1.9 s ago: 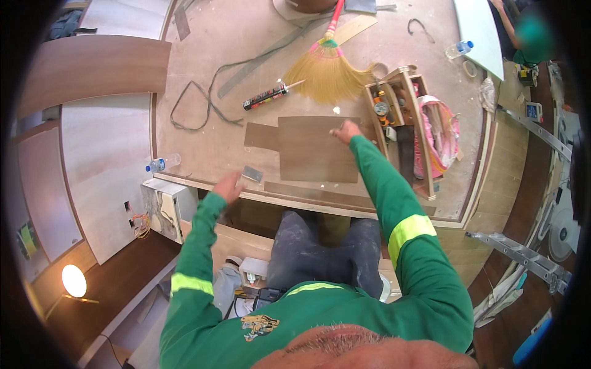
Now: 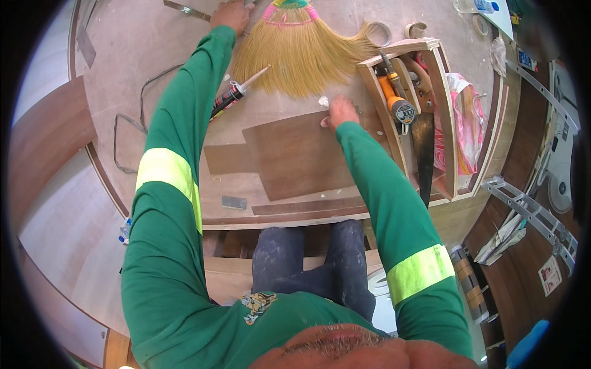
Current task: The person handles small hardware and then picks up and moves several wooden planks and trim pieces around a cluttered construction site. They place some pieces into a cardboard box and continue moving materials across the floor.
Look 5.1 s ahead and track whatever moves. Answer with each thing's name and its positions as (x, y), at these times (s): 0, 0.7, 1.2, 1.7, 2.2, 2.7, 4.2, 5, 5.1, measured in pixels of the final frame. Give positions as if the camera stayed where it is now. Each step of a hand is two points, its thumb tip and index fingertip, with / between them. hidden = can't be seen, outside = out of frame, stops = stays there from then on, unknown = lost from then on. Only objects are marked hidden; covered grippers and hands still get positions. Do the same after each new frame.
bundle of thin grey edging strips: (238, 20) (231, 34) (213, 51) (201, 62) (201, 58) (201, 54) (129, 297) (254, 223) (250, 215)
left hand: (254, 11)/(240, 4) (210, 20)/(201, 18) (214, 15)/(208, 14) (198, 66)/(176, 65) (208, 72)/(187, 64) (206, 75)/(193, 68) (133, 325)/(133, 259) (225, 207)/(229, 209) (236, 201)/(237, 203)
right hand: (325, 124)/(339, 105) (327, 123)/(339, 107) (326, 124)/(341, 105) (326, 123)/(340, 104) (327, 123)/(342, 104) (328, 123)/(340, 102) (140, 300)/(136, 275) (366, 153)/(391, 142) (365, 148)/(388, 141)

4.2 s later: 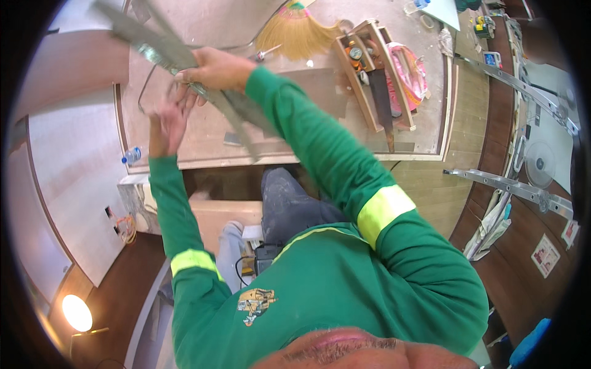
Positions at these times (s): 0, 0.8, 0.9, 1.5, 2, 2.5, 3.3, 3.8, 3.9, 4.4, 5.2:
bundle of thin grey edging strips: (185, 69) (249, 166) (246, 161) (266, 157) (242, 131) (250, 140) (247, 164) (238, 147) (238, 142) (234, 141) (176, 115)
large brown laminate sheet: (314, 90) (314, 90) (314, 90) (269, 103) (260, 89) (261, 97) (253, 110) (252, 108) (252, 106) (257, 107) (145, 94)
wide brown laminate plank: (239, 100) (239, 100) (239, 100) (261, 108) (323, 128) (321, 134) (314, 142) (311, 144) (317, 148) (366, 149) (358, 117)
long narrow brown laminate strip: (297, 149) (297, 149) (297, 149) (297, 149) (297, 149) (297, 149) (287, 149) (296, 156) (299, 158) (329, 174) (316, 201)
left hand: (154, 110)/(182, 80) (225, 151)/(228, 153) (235, 149)/(236, 151) (249, 135)/(253, 141) (224, 106)/(227, 113) (232, 114)/(232, 121) (225, 138)/(225, 144) (226, 124)/(227, 129) (227, 119)/(229, 123) (223, 120)/(226, 122) (159, 108)/(162, 105)
right hand: (185, 82)/(184, 81) (342, 112)/(361, 105) (340, 109)/(359, 105) (308, 111)/(307, 113) (373, 137)/(373, 135) (359, 142)/(365, 138) (351, 158)/(357, 146) (348, 159)/(351, 152) (353, 165)/(357, 158) (407, 192)/(408, 187) (414, 187)/(416, 179)

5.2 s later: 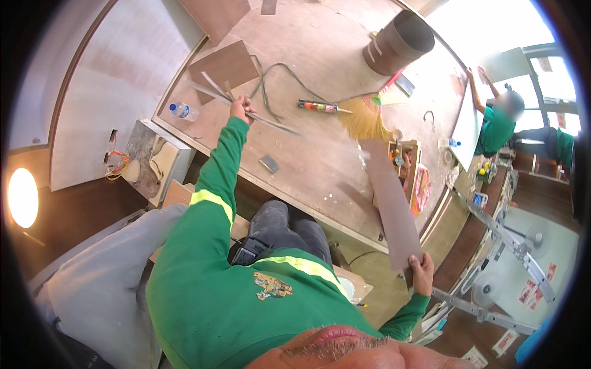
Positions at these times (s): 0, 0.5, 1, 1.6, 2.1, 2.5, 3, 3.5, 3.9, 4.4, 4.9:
bundle of thin grey edging strips: (249, 113) (328, 154) (349, 160) (331, 152) (288, 130) (237, 136) (237, 129) (296, 123) (330, 128) (328, 145) (248, 86)
wide brown laminate plank: (392, 203) (397, 162) (358, 155) (339, 149) (319, 134) (312, 110) (239, 79) stops
long narrow brown laminate strip: (392, 235) (430, 264) (391, 250) (365, 214) (307, 161) (234, 121) (238, 115) (316, 137) (344, 156) (325, 156) (303, 131)
left hand: (241, 96)/(244, 95) (333, 134)/(340, 138) (359, 136)/(367, 140) (355, 155)/(359, 156) (305, 128)/(312, 132) (243, 118)/(248, 119) (242, 109)/(250, 111) (315, 120)/(321, 129) (349, 134)/(354, 144) (346, 138)/(345, 148) (288, 76)/(297, 91)
right hand: (413, 256)/(413, 253) (417, 224)/(417, 216) (382, 214)/(380, 208) (374, 231)/(376, 228) (358, 184)/(357, 180) (340, 114)/(340, 114) (268, 74)/(276, 61) (309, 163)/(326, 147) (334, 187)/(349, 176) (336, 203)/(348, 186) (383, 250)/(405, 242)

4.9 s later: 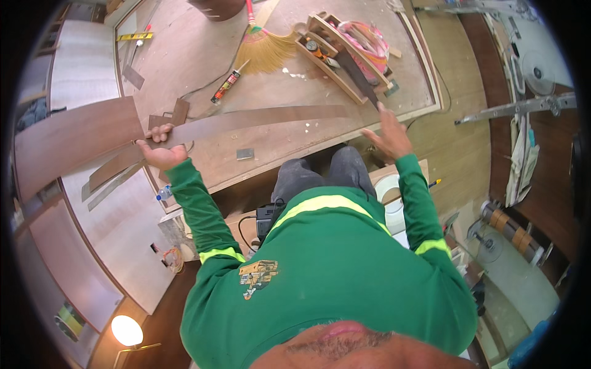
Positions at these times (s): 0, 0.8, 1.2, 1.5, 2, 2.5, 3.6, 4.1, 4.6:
bundle of thin grey edging strips: (129, 171) (87, 117) (88, 25) hidden hidden (55, 110) (69, 69) (104, 64) (108, 64)
long narrow brown laminate strip: (212, 125) (134, 107) (92, 39) hidden hidden (56, 105) (72, 67) (109, 60) (111, 62)
yellow spirit level: (135, 37) (135, 37) (135, 37) (135, 37) (135, 37) (135, 37) (135, 37) (149, 35) (158, 7)
left hand: (138, 139)/(151, 136) (92, 97)/(103, 100) unknown
right hand: (365, 133)/(382, 104) (301, 109)/(313, 77) (277, 110)/(272, 79) (283, 107)/(283, 83) (335, 49)/(343, 54) outside/(237, 2) (140, 15)/(150, 10) (159, 39)/(165, 30) outside

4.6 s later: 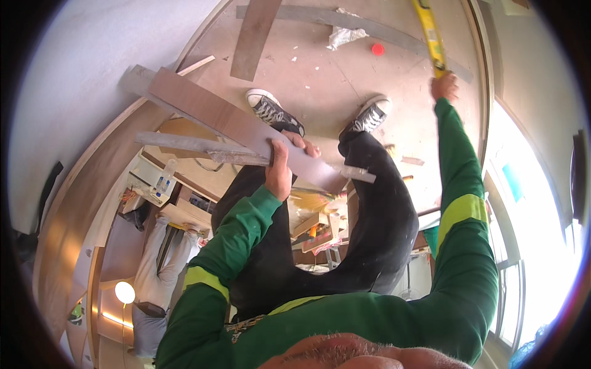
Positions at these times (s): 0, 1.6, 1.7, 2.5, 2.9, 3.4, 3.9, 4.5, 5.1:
bundle of thin grey edging strips: (240, 157) (226, 140) (229, 140) (272, 175) outside outside hidden outside outside
long narrow brown laminate strip: (248, 129) (249, 116) (253, 115) (288, 126) hidden hidden hidden outside outside
yellow spirit level: (431, 35) (457, 28) stops
short brown laminate piece: (255, 37) (303, 37) (315, 33) (417, 53) hidden hidden outside outside outside
long grey laminate strip: (360, 25) (360, 25) (360, 25) outside hidden hidden hidden (503, 343) (491, 368)
short grey laminate strip: hidden (254, 62) (261, 53) (458, 69) hidden hidden hidden outside outside
left hand: (275, 141)/(300, 146) (279, 138)/(301, 151) (279, 139)/(302, 152) (333, 179)/(340, 186) (481, 347)/(481, 252) (474, 360)/(485, 329) unknown
right hand: (434, 76)/(450, 72) (267, 46)/(259, 39) (288, 33)/(281, 25) (440, 85)/(443, 70) (507, 302)/(536, 264) (457, 367)/(500, 345) outside/(432, 368) outside outside

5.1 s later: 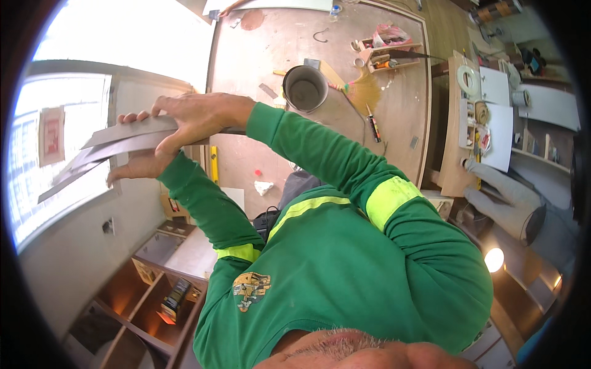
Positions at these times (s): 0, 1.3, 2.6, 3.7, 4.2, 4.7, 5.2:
bundle of thin grey edging strips: (139, 146) (211, 135) (233, 47) outside outside outside outside
long narrow brown laminate strip: (143, 141) (212, 136) (233, 51) outside outside outside outside
short brown laminate piece: (148, 138) (213, 138) hidden hidden hidden hidden hidden
long grey laminate strip: (134, 140) (212, 130) (236, 44) outside outside outside outside
small grey laminate offcut: (268, 90) (268, 90) (254, 18) hidden hidden hidden hidden
straw broom with red handle: (352, 89) (352, 89) (352, 89) (352, 89) (347, 89) (340, 103) (344, 97)
left hand: (104, 184)/(124, 121) (206, 121)/(207, 121) (228, 35)/(241, 33) outside outside outside outside
right hand: (165, 158)/(163, 115) (260, 96)/(269, 92) (255, 22)/(256, 29) (406, 117)/(408, 121) (336, 76)/(337, 75) (333, 89)/(334, 89) (337, 83)/(340, 82)

